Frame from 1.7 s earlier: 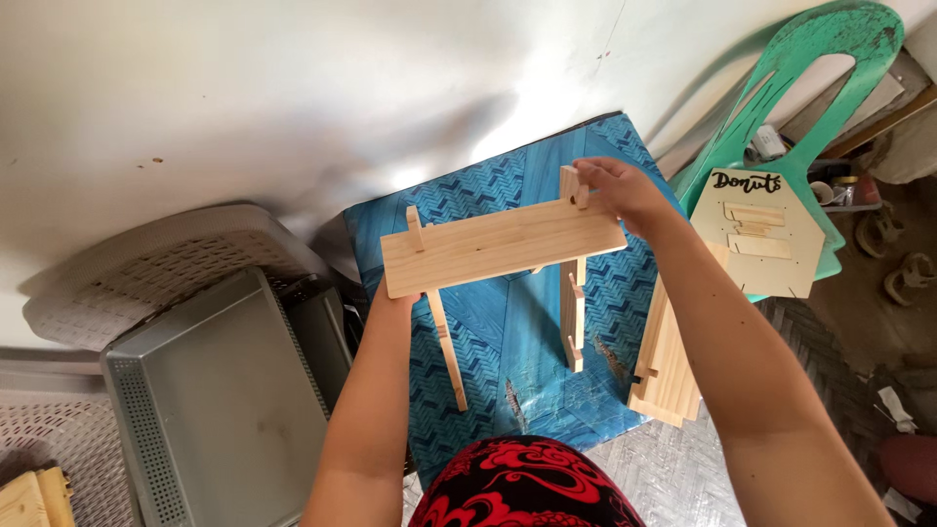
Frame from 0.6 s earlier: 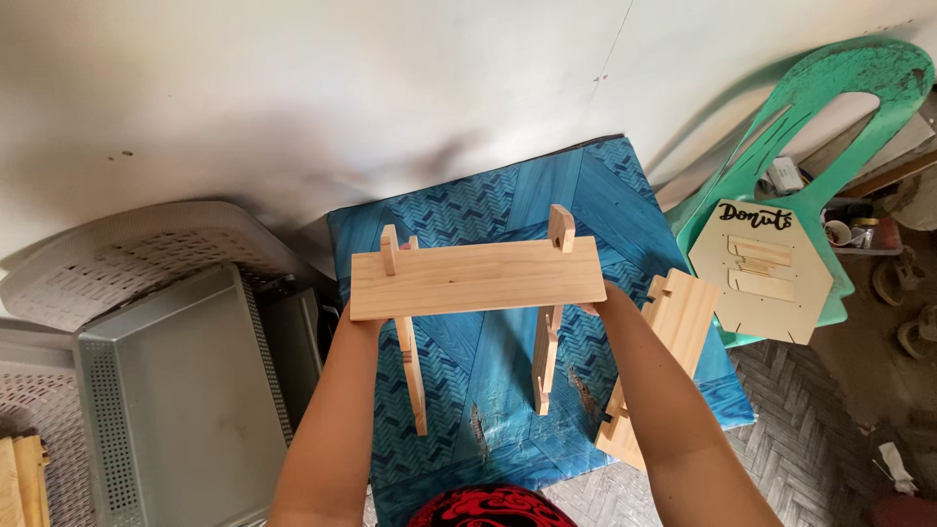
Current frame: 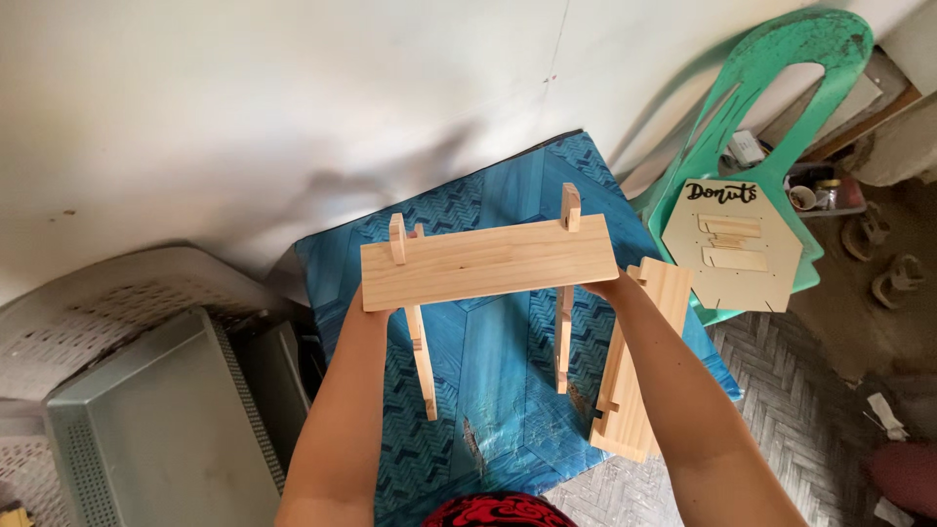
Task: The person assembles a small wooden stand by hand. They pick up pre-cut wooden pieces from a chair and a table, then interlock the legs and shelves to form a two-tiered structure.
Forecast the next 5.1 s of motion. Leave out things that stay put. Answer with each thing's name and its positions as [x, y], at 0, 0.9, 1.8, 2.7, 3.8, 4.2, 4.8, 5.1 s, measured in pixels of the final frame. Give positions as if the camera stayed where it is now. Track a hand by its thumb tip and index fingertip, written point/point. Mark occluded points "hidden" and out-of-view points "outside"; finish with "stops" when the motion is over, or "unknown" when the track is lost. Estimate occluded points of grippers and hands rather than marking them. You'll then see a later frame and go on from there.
notched wooden shelf plank: [489, 262] [501, 250] [507, 248] [503, 246] [509, 253] [511, 253] [504, 252] [502, 253]
wooden stand side leg: [416, 325] [427, 305] [427, 299] [427, 300] [431, 301] [428, 305] stops
left hand: [400, 237]/[410, 234] [422, 221]/[432, 221] [428, 214]/[433, 217] [424, 216]/[431, 216] [425, 217]/[439, 221] [420, 223]/[433, 228] [414, 223]/[427, 223] [410, 228]/[423, 230]
right hand: [562, 262]/[559, 243] [575, 258]/[579, 243] [574, 257]/[574, 245] [573, 258]/[572, 249] [573, 223]/[600, 235] [575, 228]/[599, 225] [594, 239]/[582, 225] [563, 253]/[563, 233]

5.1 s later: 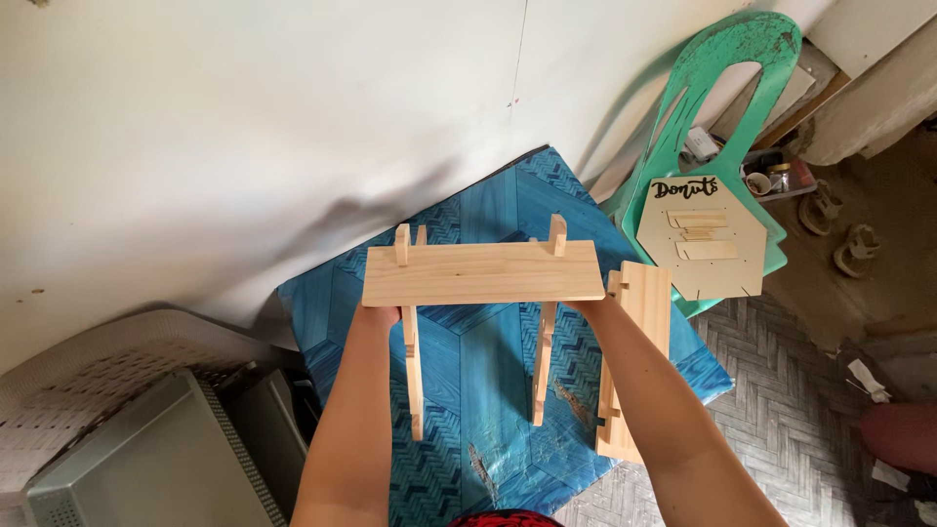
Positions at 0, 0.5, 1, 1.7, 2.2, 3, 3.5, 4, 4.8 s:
left hand: [389, 259]/[402, 258] [399, 258]/[411, 261] [394, 264]/[405, 262] [393, 261]/[404, 261] [396, 277]/[400, 279] [526, 328]/[553, 284] [546, 293]/[570, 243] [545, 285]/[566, 241] [534, 310]/[552, 244]
right hand: [542, 265]/[540, 245] [567, 249]/[548, 242] [534, 265]/[532, 242] [546, 269]/[544, 248] [551, 274]/[547, 266] [550, 279]/[542, 261] [547, 288]/[544, 254] [579, 321]/[573, 301] [598, 261]/[588, 243]

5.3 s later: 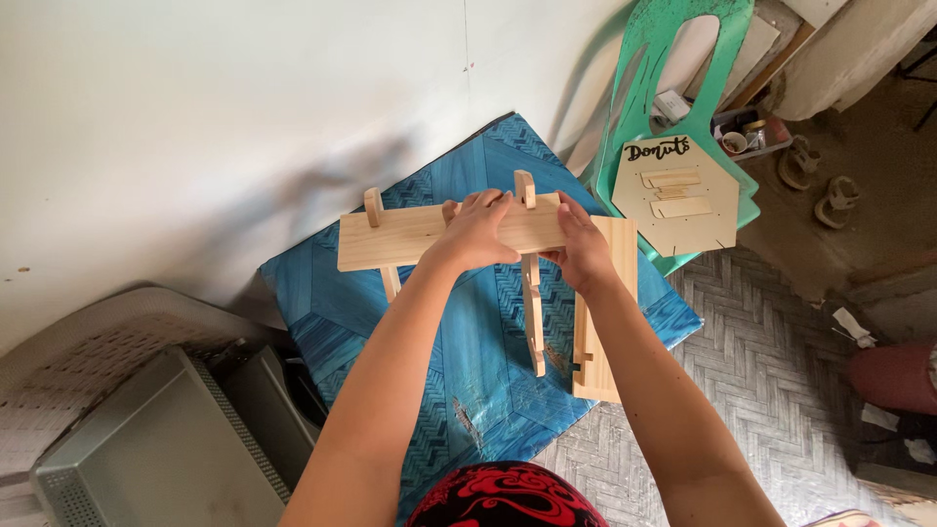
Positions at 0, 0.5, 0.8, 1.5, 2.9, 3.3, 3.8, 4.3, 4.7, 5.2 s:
notched wooden shelf plank: [454, 231] [452, 231] [450, 230] [449, 233] [450, 241] [452, 256] [451, 245] stops
wooden stand side leg: [530, 280] [521, 277] [519, 278] [524, 280] [527, 294] [531, 306] [529, 289] stops
left hand: [512, 265]/[507, 196] [511, 260]/[506, 194] [511, 263]/[505, 195] [509, 262]/[502, 195] [511, 269]/[512, 212] [516, 274]/[518, 225] [510, 276]/[513, 192] [507, 276]/[508, 190] [506, 275]/[506, 190] [512, 277]/[516, 194]
right hand: [567, 207]/[557, 194] [519, 288]/[520, 260] [514, 267]/[516, 252] [520, 266]/[520, 254] [523, 278]/[523, 258] [525, 286]/[526, 262] [522, 291]/[525, 264] [531, 272]/[535, 250] [570, 200]/[569, 195] [518, 177]/[526, 180]

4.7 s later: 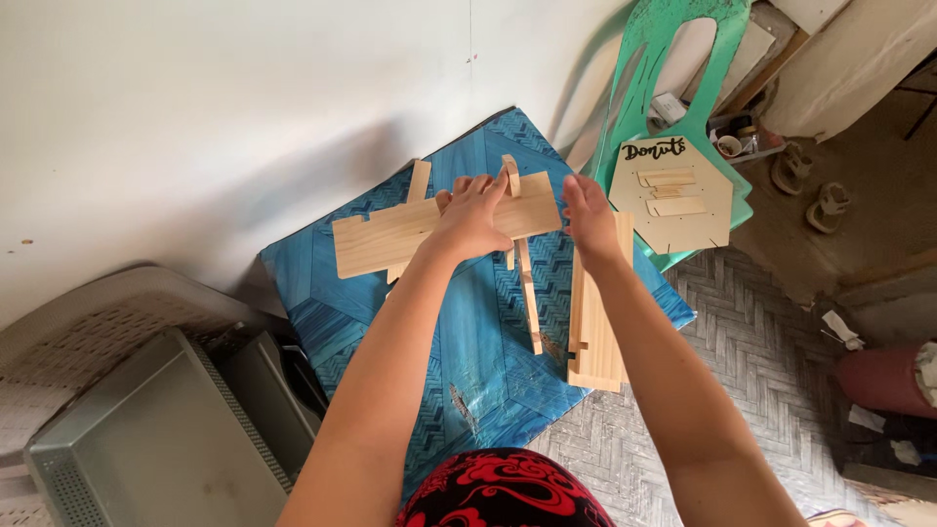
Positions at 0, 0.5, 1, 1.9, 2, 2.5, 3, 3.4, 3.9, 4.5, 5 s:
notched wooden shelf plank: [447, 225] [450, 228] [465, 208] [488, 199] [490, 200] [488, 199] [480, 204] [475, 208] [474, 208] [468, 212] [485, 223]
left hand: [504, 255]/[506, 171] [511, 257]/[516, 176] [445, 193]/[436, 163] [420, 270]/[382, 257] [421, 270]/[384, 259] [398, 249]/[381, 237] [399, 220]/[364, 190] [396, 209]/[388, 190] [415, 224]/[411, 218] [401, 238]/[399, 225] [406, 250]/[391, 219]
right hand: [569, 182]/[568, 180] [518, 158]/[526, 163] [532, 155]/[534, 170] [564, 154]/[570, 164] [565, 153]/[571, 165] [562, 156]/[569, 166] [555, 160]/[562, 170] [548, 159]/[553, 168] [547, 161]/[555, 172] [538, 157]/[540, 178] [544, 160]/[555, 172]

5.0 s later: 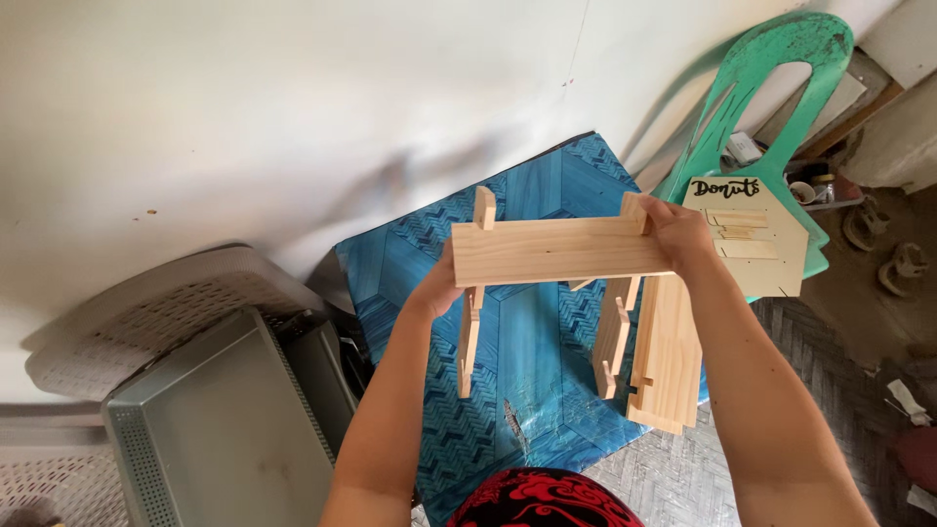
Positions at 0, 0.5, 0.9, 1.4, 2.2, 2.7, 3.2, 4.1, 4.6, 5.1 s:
notched wooden shelf plank: [568, 250] [562, 246] [560, 249] [559, 249] [545, 246] [541, 243] [533, 240] [537, 254] stops
wooden stand side leg: [619, 300] [607, 301] [610, 302] [610, 303] [605, 295] [603, 294] [596, 290] [601, 305] [601, 320] [600, 309]
left hand: [486, 267]/[470, 233] [499, 278]/[480, 233] [491, 280]/[473, 238] [489, 286]/[475, 243] [480, 277]/[478, 268] [471, 271]/[469, 260] [467, 268]/[464, 261] [469, 278]/[466, 269] [475, 275]/[472, 263] [476, 275]/[471, 262]
right hand: [643, 196]/[647, 208] [641, 198]/[645, 216] [637, 197]/[643, 216] [633, 196]/[642, 212] [620, 191]/[624, 204] [612, 188]/[616, 199] [637, 245]/[629, 235] [602, 234]/[583, 245] [612, 224]/[592, 227] [613, 218]/[594, 217]

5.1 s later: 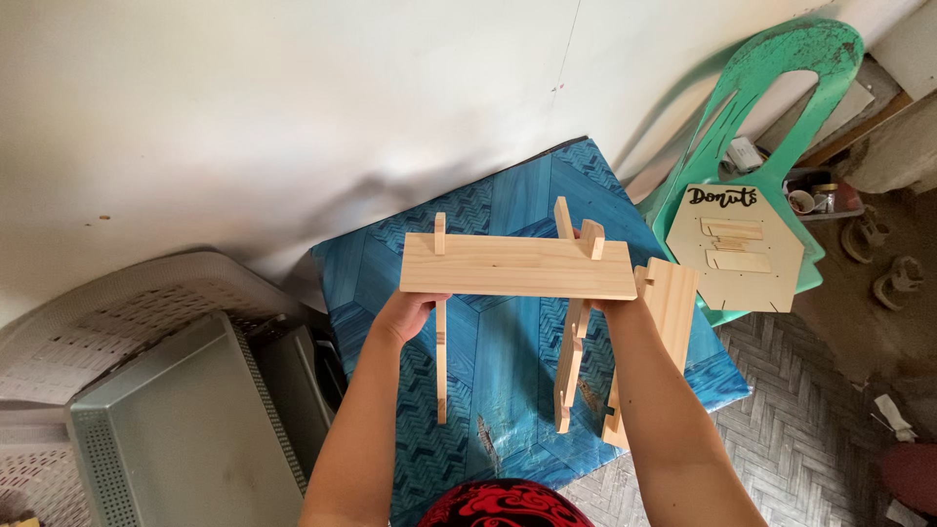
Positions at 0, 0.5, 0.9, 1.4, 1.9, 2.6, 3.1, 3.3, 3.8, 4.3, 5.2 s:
notched wooden shelf plank: [517, 266] [519, 264] [520, 251] [522, 253] [518, 248] [566, 218] [559, 218] [559, 217] [556, 220] [553, 221] [550, 212]
wooden stand side leg: [441, 322] [441, 320] [444, 311] [446, 313] [444, 307] [482, 267] [472, 264] stops
wooden stand side leg: [575, 328] [584, 328] [583, 306] [584, 312] [580, 308] [613, 284] [609, 286] [609, 284] stops
left hand: [446, 290]/[443, 276] [447, 286]/[443, 273] [448, 278]/[446, 266] [449, 275]/[450, 264] [433, 259]/[437, 255] [480, 221]/[485, 219] [475, 215]/[485, 220] [474, 214]/[481, 220] [466, 218]/[475, 220] [464, 229]/[472, 222] [476, 355]/[470, 327]
right hand: [594, 236]/[575, 232] [603, 238]/[587, 238] [592, 228]/[574, 237] [602, 241]/[579, 249] [596, 231]/[577, 240] [635, 212]/[613, 226] [628, 216]/[606, 231] [631, 217]/[608, 230] [622, 216]/[604, 228] [627, 231]/[610, 242] [563, 363]/[572, 338]

